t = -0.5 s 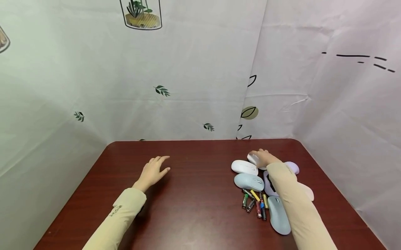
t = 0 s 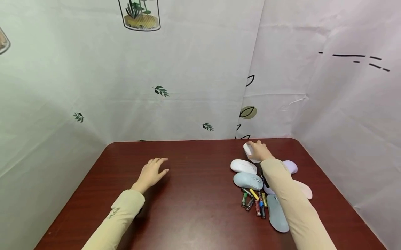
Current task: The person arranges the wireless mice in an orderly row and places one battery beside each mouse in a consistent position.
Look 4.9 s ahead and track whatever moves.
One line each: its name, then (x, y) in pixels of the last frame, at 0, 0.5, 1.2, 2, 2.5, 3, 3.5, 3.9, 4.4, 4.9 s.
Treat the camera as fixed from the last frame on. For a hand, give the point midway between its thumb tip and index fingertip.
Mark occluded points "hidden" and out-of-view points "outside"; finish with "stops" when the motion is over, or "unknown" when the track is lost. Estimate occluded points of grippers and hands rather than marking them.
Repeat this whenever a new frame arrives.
white wireless mouse: (252, 153) (234, 149) (196, 154) (167, 164) (157, 170) (156, 170) (155, 169) (155, 170) (157, 170) (158, 170)
left hand: (164, 166) (162, 170) (156, 173) (156, 182) (150, 183) (147, 184) (146, 183) (150, 174) (159, 166) (160, 169)
right hand: (247, 151) (228, 147) (188, 151) (160, 163) (150, 169) (151, 169) (149, 174) (157, 171) (167, 168) (189, 160)

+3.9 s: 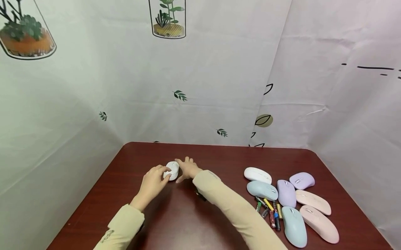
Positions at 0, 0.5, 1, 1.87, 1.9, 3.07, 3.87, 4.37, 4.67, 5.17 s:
light blue wireless mouse: (294, 226) (294, 226) (294, 226) (294, 226) (294, 226) (294, 226) (293, 226) (293, 227) (293, 221) (276, 202)
left hand: (166, 175) (174, 168) (175, 171) (170, 174) stops
right hand: (171, 173) (182, 170) (204, 165) (255, 168) (256, 169) unknown

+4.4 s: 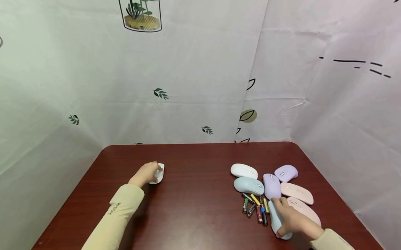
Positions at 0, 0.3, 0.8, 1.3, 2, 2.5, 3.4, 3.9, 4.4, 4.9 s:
light blue wireless mouse: (279, 220) (279, 214) (263, 198) (228, 177) (201, 169) (194, 172) (182, 173) stops
right hand: (274, 219) (274, 214) (257, 197) (223, 175) (193, 167) (185, 172) (173, 173) (173, 173) (174, 173) (176, 168)

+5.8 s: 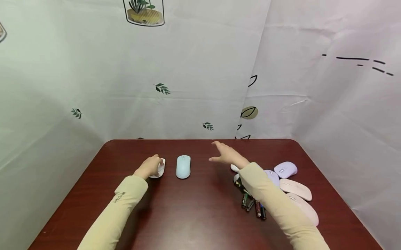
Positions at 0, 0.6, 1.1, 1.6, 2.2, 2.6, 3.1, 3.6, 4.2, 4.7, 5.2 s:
white wireless mouse with thumb rest: (236, 168) (236, 168) (236, 168) (236, 168) (244, 166) (243, 166) (242, 166) (240, 162) (217, 165) (207, 169) (205, 170)
left hand: (155, 173) (156, 171) (167, 165) (182, 163) stops
right hand: (208, 153) (235, 165) (246, 172) (245, 161) (238, 159) (237, 162) (236, 163) (236, 160) (212, 168) (203, 175) (201, 177)

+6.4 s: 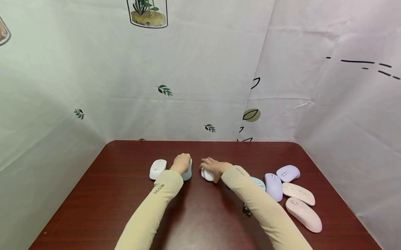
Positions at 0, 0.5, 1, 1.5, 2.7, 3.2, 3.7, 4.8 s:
lavender wireless mouse: (274, 187) (274, 187) (274, 187) (274, 187) (274, 187) (274, 187) (272, 178) (235, 165)
left hand: (184, 167) (183, 169) (182, 170) (189, 168) (213, 170) (211, 174) stops
right hand: (205, 177) (210, 168) (233, 161) (251, 158) (268, 179) (267, 180) (264, 170) (229, 159)

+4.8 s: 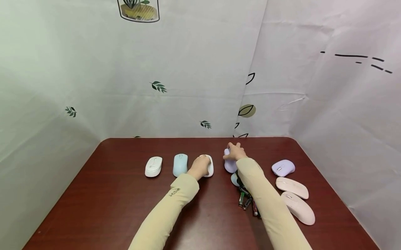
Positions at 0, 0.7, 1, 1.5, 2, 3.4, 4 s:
left hand: (206, 171) (206, 171) (206, 171) (206, 171) (206, 171) (194, 156) (160, 162)
right hand: (225, 155) (225, 159) (225, 159) (226, 158) (234, 156) (241, 177) (239, 181)

